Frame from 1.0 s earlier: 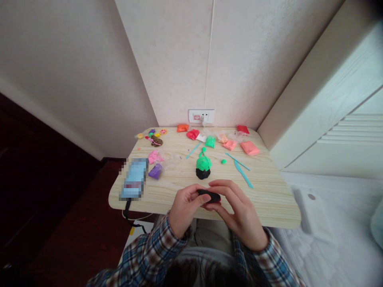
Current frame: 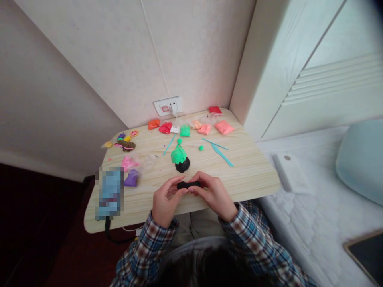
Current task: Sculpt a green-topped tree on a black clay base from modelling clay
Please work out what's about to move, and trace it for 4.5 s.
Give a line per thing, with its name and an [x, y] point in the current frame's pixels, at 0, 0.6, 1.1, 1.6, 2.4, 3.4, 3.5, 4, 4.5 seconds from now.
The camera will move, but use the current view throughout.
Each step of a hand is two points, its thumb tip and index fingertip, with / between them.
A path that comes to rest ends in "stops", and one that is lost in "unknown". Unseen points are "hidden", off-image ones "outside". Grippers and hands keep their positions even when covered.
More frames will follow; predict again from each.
flat black clay base: [189, 184] [190, 180] [187, 173] [188, 172] [187, 168] [189, 167] [188, 167] [186, 177] [186, 177]
green-topped clay tree: [180, 158] [180, 158] [180, 158] [180, 158] [180, 158] [179, 160] [178, 160] [181, 166] [182, 167]
left hand: [187, 187]/[186, 182] [186, 182]/[188, 181] [185, 196]/[187, 185] [191, 196]/[188, 179] [205, 200]/[191, 176] [182, 167]/[177, 165] [183, 166]/[178, 164] [179, 174]/[177, 166] [199, 202]/[189, 181]
right hand: [187, 188]/[189, 187] [192, 179]/[194, 179] [188, 172]/[193, 173] [188, 169]/[193, 171] [192, 163]/[193, 160] [196, 164]/[192, 161] [196, 164]/[191, 161] [191, 182]/[192, 178] [192, 178]/[192, 176]

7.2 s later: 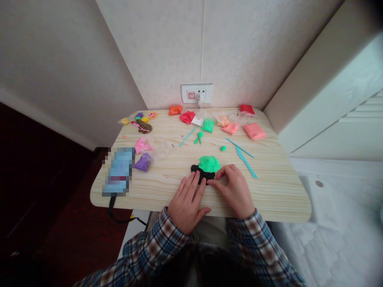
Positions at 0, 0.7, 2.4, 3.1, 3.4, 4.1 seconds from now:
flat black clay base: [203, 175] [205, 175] [211, 195] [217, 199] [215, 203] [213, 176]
green-topped clay tree: [209, 166] [209, 164] [222, 160] [215, 149] [217, 155] [217, 165]
left hand: [212, 209]/[206, 180] [206, 195]/[198, 171] [215, 203]/[214, 192] [222, 203]/[214, 203] [220, 208]/[219, 208] [221, 185]/[214, 182]
right hand: [210, 175]/[217, 180] [206, 176]/[206, 173] [234, 175]/[224, 205] [234, 186]/[243, 235] [224, 198]/[242, 242] [218, 167]/[217, 171]

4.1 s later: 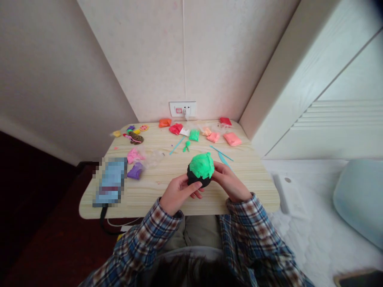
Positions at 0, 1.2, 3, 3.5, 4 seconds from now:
flat black clay base: [199, 177] [197, 180] [205, 166] [207, 174] [208, 178]
green-topped clay tree: [202, 167] [200, 171] [213, 124] [217, 134] [220, 140]
small clear plastic bag: [156, 156] [156, 156] [167, 159] [168, 159] [158, 157]
left hand: [205, 183]/[201, 183] [190, 206]/[192, 192] [174, 158]/[172, 156] [177, 156]/[176, 155] [165, 154]/[163, 149]
right hand: [201, 168]/[202, 173] [209, 184]/[200, 169] [220, 175]/[201, 153] unknown

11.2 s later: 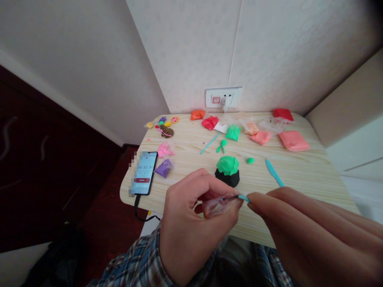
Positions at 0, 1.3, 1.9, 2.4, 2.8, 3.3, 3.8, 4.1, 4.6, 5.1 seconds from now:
small clear plastic bag: [218, 206] [221, 210] [220, 202] [217, 202] [224, 205] [214, 201] [207, 197] [208, 199] [214, 201] [207, 186]
thin teal sculpting tool: [245, 199] [246, 204] [252, 201] [267, 211] [269, 211] [245, 202] [251, 179] [250, 177] [279, 188] [277, 191]
left hand: [236, 199]/[239, 208] [233, 203]/[239, 211] [243, 204]/[239, 209] [235, 207]/[221, 202] [240, 206]/[230, 208] [223, 200]/[219, 203] [221, 194]/[209, 195] [221, 194]/[209, 195] [230, 201]/[218, 201] [212, 185]/[204, 176]
right hand: [275, 220]/[244, 209] [279, 224]/[247, 220] [255, 207]/[252, 219] [248, 206]/[249, 206] [244, 206]/[238, 204] [230, 196]/[231, 206] [235, 179]/[238, 184] [236, 180]/[242, 185] [260, 189]/[256, 189] [260, 190]/[252, 191]

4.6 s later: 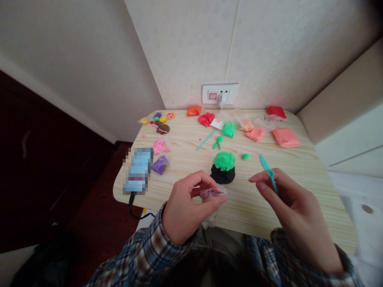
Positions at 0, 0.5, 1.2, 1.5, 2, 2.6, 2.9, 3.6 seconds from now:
flat black clay base: [223, 175] [223, 175] [221, 175] [226, 171] [235, 171] [224, 173] [225, 172] [224, 176]
green-topped clay tree: [224, 162] [224, 162] [224, 162] [237, 158] [251, 159] [233, 165] [236, 164] [227, 168]
small clear plastic bag: [211, 197] [204, 182] [192, 142] stops
left hand: [227, 197]/[215, 196] [209, 181]/[201, 172] [182, 144]/[182, 127] [182, 184]/[183, 179] [178, 180]/[185, 177] [179, 179]/[181, 180] [193, 169]/[196, 171] [211, 178]/[213, 178]
right hand: [256, 184]/[251, 184] [256, 185]/[248, 186] [224, 174]/[222, 163] [227, 166]/[225, 162] [236, 167]/[235, 162] [224, 171]/[222, 164] [226, 170]/[222, 163] [230, 176]/[224, 163]

